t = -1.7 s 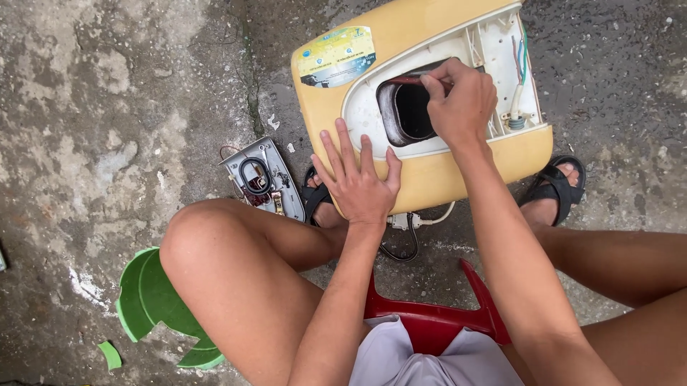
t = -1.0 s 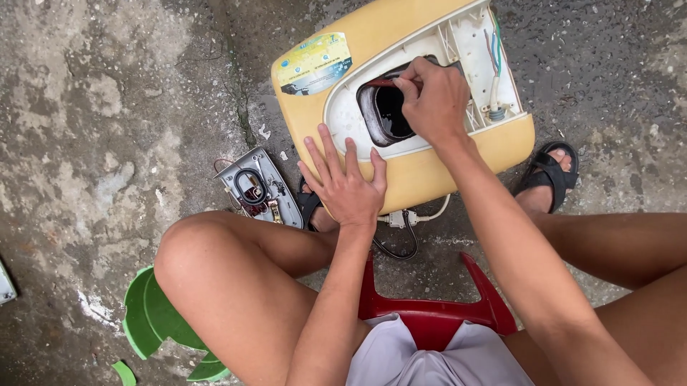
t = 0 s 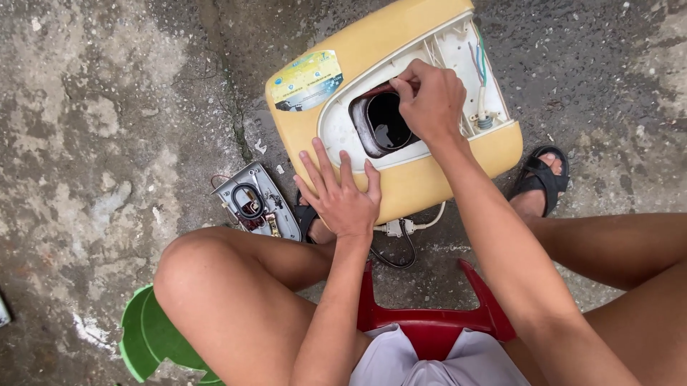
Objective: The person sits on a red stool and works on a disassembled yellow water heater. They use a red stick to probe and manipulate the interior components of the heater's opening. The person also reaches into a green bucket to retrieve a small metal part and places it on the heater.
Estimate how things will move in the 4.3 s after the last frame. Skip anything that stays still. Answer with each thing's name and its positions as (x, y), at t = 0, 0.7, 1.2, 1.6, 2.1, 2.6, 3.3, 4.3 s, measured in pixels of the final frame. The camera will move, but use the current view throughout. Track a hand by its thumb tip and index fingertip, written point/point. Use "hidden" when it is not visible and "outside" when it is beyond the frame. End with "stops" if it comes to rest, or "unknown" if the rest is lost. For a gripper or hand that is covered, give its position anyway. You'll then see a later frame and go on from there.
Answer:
red stick tool: (390, 85) (435, 77) (428, 76) (427, 73) (424, 76) (426, 76) (428, 70) (421, 74)
right hand: (400, 80)/(402, 83) (445, 69)/(450, 76) (441, 69)/(443, 74) (443, 66)/(443, 72) (437, 68)/(437, 75) (436, 66)/(437, 73) (442, 60)/(439, 68) (435, 63)/(433, 72)

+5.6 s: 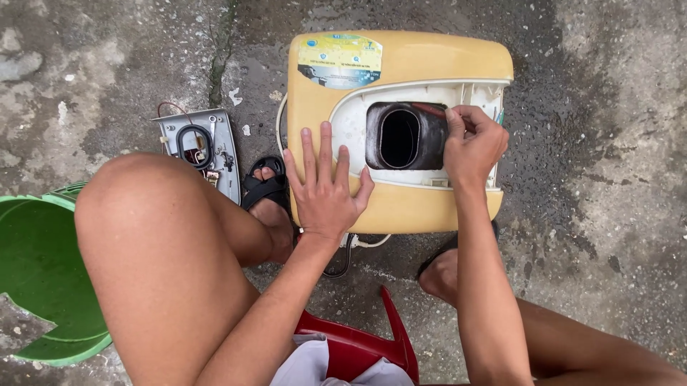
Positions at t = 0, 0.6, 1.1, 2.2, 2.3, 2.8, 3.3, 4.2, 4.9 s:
red stick tool: (438, 113) (421, 109) (443, 114) (442, 112) (425, 112) (442, 110) (440, 106) (444, 113) (429, 110)
right hand: (453, 112)/(449, 118) (438, 108)/(432, 111) (459, 114)/(453, 117) (460, 109)/(453, 112) (444, 109)/(436, 111) (459, 105)/(453, 108) (454, 105)/(451, 106) (458, 113)/(452, 114) (441, 106)/(436, 110)

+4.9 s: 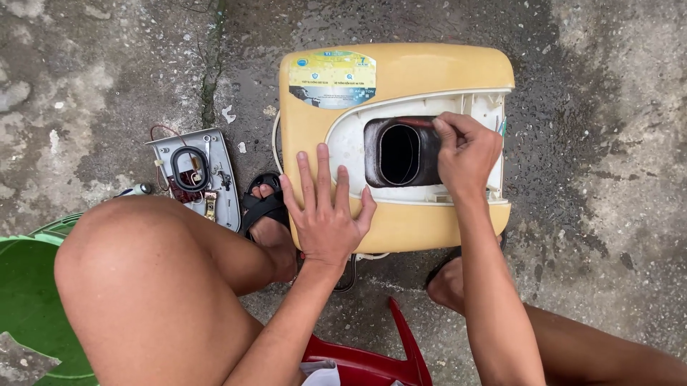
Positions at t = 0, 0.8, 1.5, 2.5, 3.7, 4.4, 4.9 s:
red stick tool: (427, 123) (410, 121) (461, 135) (670, 252) (456, 139) (470, 161) (496, 185)
right hand: (440, 118)/(435, 123) (427, 111)/(420, 115) (475, 130)/(466, 137) (678, 259)/(681, 258) (468, 148)/(466, 150) (474, 168)/(475, 169) (515, 190)/(509, 188)

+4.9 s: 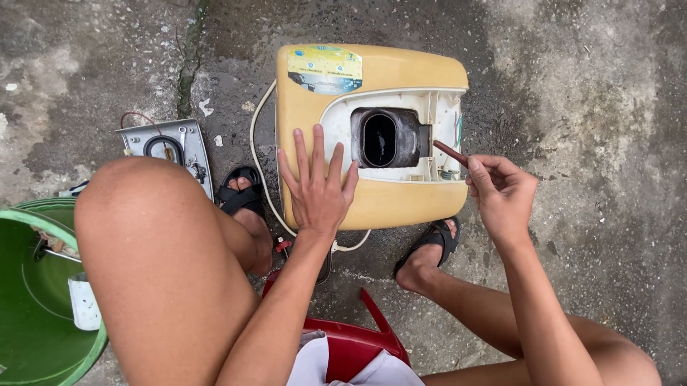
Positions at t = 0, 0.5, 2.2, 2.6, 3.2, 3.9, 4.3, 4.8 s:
red stick tool: (457, 157) (500, 209) (600, 227) (612, 225) (538, 176) (391, 154) (377, 158) (379, 152)
left hand: (357, 161)/(341, 145) (476, 206)/(478, 191) outside/(642, 201) outside (350, 189)/(345, 157) (322, 101)/(317, 78) (313, 100)/(310, 74) (303, 96)/(289, 77)
right hand: (472, 159)/(467, 159) (520, 215)/(514, 210) (615, 229)/(611, 226) (622, 235)/(617, 235) (543, 197)/(545, 186) (408, 157)/(404, 153) (393, 155)/(386, 151) (392, 146)/(386, 148)

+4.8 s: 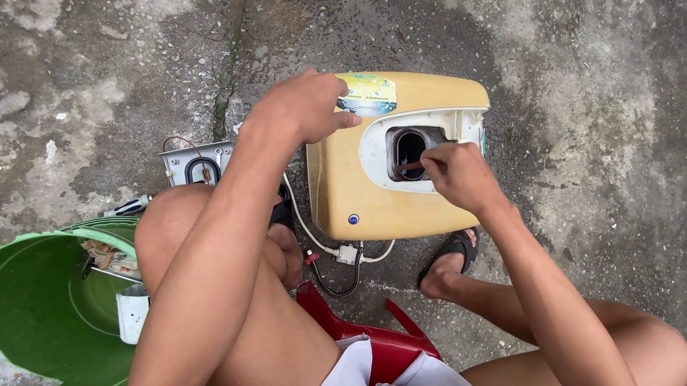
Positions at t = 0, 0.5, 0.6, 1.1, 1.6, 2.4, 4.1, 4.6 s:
red stick tool: (414, 166) (418, 171) (422, 170) (447, 157) (402, 160) (396, 141) hidden (500, 227)
white cup: (133, 315) (133, 315) (133, 315) (133, 315) (133, 315) (133, 315) (115, 309) (109, 311)
left hand: (357, 119)/(341, 103) (355, 124)/(334, 110) (352, 125)/(332, 110) (349, 124)/(326, 107) (344, 126)/(319, 112) (345, 128)/(324, 109) (131, 300)/(130, 293) (149, 300)/(144, 294)
right hand: (427, 160)/(421, 162) (430, 163)/(445, 175) (436, 161)/(445, 175) (462, 147)/(459, 151) (418, 157)/(415, 157) (410, 138)/(410, 142) unknown

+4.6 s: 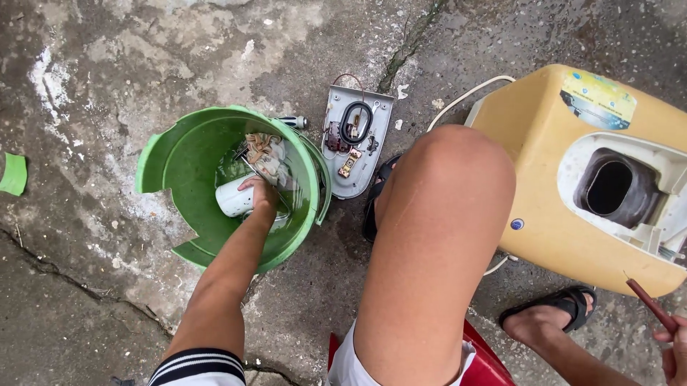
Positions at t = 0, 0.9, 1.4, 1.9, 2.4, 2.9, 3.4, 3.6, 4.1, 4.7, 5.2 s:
red stick tool: (656, 309) outside outside outside outside outside outside outside outside (674, 257) outside
white cup: (238, 196) (210, 69) (419, 102) (532, 128) (485, 124) (562, 132) (585, 116) (494, 1) (224, 205) hidden hidden
left hand: (261, 204)/(258, 197) (224, 121)/(194, 113) (431, 132)/(417, 99) (545, 166)/(540, 134) (489, 161)/(482, 129) (591, 192)/(576, 172) (606, 152)/(586, 114) (502, 40)/(476, 3) (244, 196)/(235, 190) (624, 255)/(622, 206) (612, 124)/(546, 97)
right hand: (682, 323)/(670, 315) outside outside outside outside outside outside outside outside (665, 271)/(675, 267) outside

